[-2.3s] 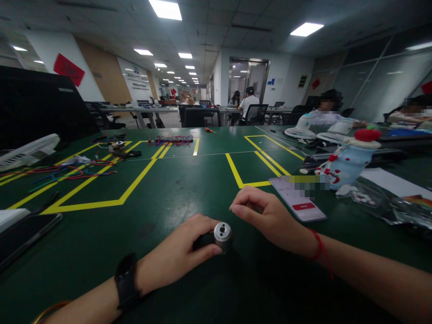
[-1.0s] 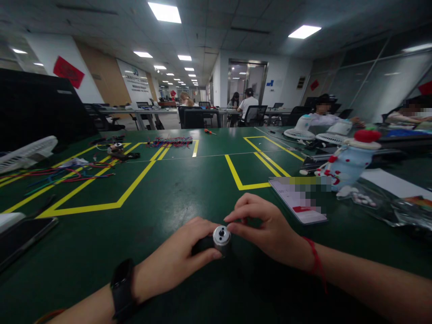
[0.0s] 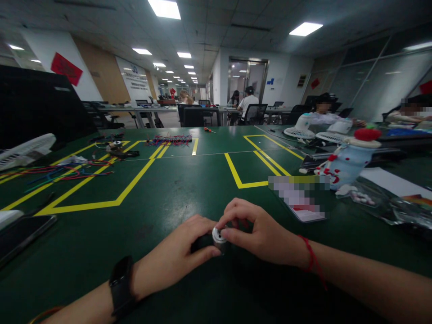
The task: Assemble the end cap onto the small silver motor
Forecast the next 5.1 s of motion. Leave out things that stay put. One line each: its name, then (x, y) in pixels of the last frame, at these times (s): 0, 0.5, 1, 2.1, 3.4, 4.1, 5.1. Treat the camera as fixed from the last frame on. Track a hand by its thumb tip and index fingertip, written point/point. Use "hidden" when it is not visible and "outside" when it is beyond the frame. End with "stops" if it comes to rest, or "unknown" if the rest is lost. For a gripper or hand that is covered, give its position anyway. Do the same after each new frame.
right hand: (225, 234)/(219, 228) (250, 191)/(247, 195) (223, 229)/(221, 225) (243, 240)/(239, 231) (242, 203)/(246, 213) (242, 211)/(246, 216) (220, 228)/(215, 224)

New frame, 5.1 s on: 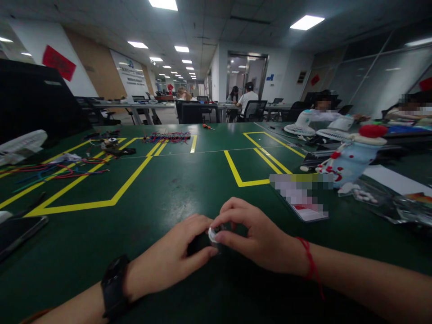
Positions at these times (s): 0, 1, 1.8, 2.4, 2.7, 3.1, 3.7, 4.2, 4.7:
tiny dark metal end cap: (215, 230) (214, 235) (214, 235) (214, 235) (214, 235) (214, 235) (230, 236) (237, 242) (237, 242)
left hand: (215, 250)/(221, 240) (209, 254)/(217, 239) (212, 256)/(216, 242) (216, 255)/(219, 241) (212, 258)/(219, 243) (209, 257)/(219, 242) (215, 257)/(220, 244) (212, 255)/(219, 244) (212, 253)/(218, 240)
right hand: (219, 232)/(214, 227) (253, 195)/(245, 200) (241, 243)/(238, 240) (226, 223)/(220, 218) (249, 193)/(243, 200) (238, 216)/(236, 219) (234, 236)/(231, 233) (241, 239)/(236, 232) (244, 219)/(243, 220)

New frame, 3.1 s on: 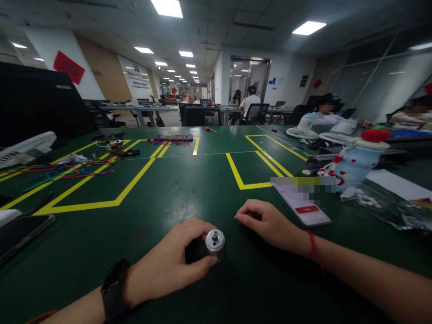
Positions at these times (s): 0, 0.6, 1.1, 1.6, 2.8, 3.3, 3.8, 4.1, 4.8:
tiny dark metal end cap: (215, 236) (233, 237) (239, 244) (239, 244) (239, 244) (218, 231) (236, 245) (238, 247) (219, 232)
right hand: (240, 218)/(238, 221) (236, 237)/(233, 235) (242, 241)/(238, 234) (246, 221)/(245, 222) (251, 194)/(247, 204) (223, 233)/(220, 229) (243, 253)/(238, 248) (249, 203)/(245, 207) (223, 236)/(218, 232)

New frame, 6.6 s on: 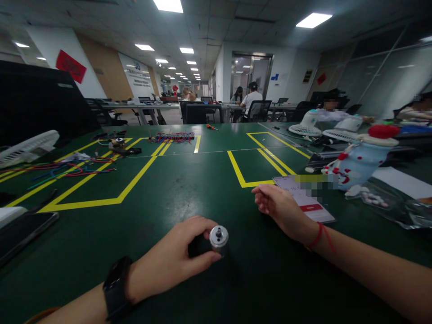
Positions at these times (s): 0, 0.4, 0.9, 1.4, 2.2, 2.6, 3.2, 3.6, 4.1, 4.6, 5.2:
tiny dark metal end cap: (219, 232) (219, 232) (238, 242) (239, 246) (218, 232) (220, 233) (219, 231) (236, 245) (239, 246) (219, 229) (220, 232)
right hand: (261, 185)/(253, 193) (236, 226)/(229, 221) (242, 244)/(237, 240) (258, 193)/(252, 195) (226, 232)/(218, 227) (243, 207)/(240, 210) (225, 229)/(221, 226) (244, 253)/(238, 248) (249, 210)/(246, 213) (227, 232)/(222, 228) (242, 203)/(239, 207)

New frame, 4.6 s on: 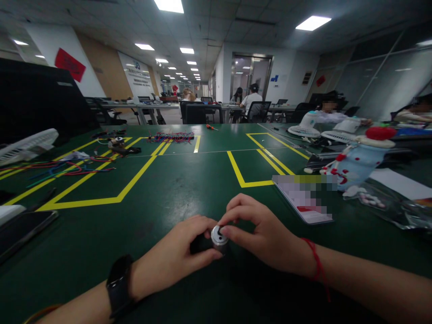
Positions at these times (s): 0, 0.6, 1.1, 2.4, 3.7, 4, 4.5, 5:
tiny dark metal end cap: (219, 228) (220, 230) (220, 230) (238, 245) (220, 231) (220, 231) (235, 243) (239, 245)
right hand: (227, 230)/(222, 226) (242, 202)/(239, 206) (224, 235)/(221, 227) (242, 248)/(239, 242) (248, 198)/(242, 206) (227, 234)/(222, 225) (243, 249)/(235, 245) (256, 196)/(249, 201)

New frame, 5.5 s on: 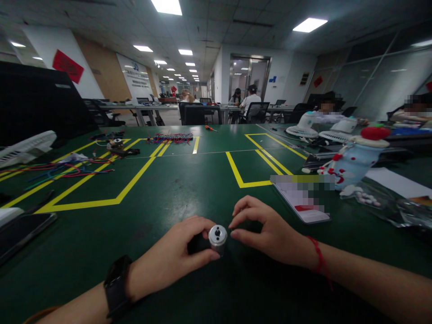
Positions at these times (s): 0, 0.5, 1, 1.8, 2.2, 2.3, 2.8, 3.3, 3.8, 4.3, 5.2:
tiny dark metal end cap: (230, 230) (216, 231) (218, 231) (224, 214) (233, 247) (235, 247) (235, 247) (216, 235) (217, 231) (218, 231) (218, 227)
right hand: (234, 238)/(230, 232) (222, 235)/(216, 232) (244, 198)/(240, 206) (228, 221)/(226, 218) (238, 255)/(233, 247) (238, 243)/(233, 235) (239, 230)/(235, 222) (222, 238)/(217, 233) (222, 236)/(215, 232) (248, 194)/(242, 204) (224, 227)/(222, 224)

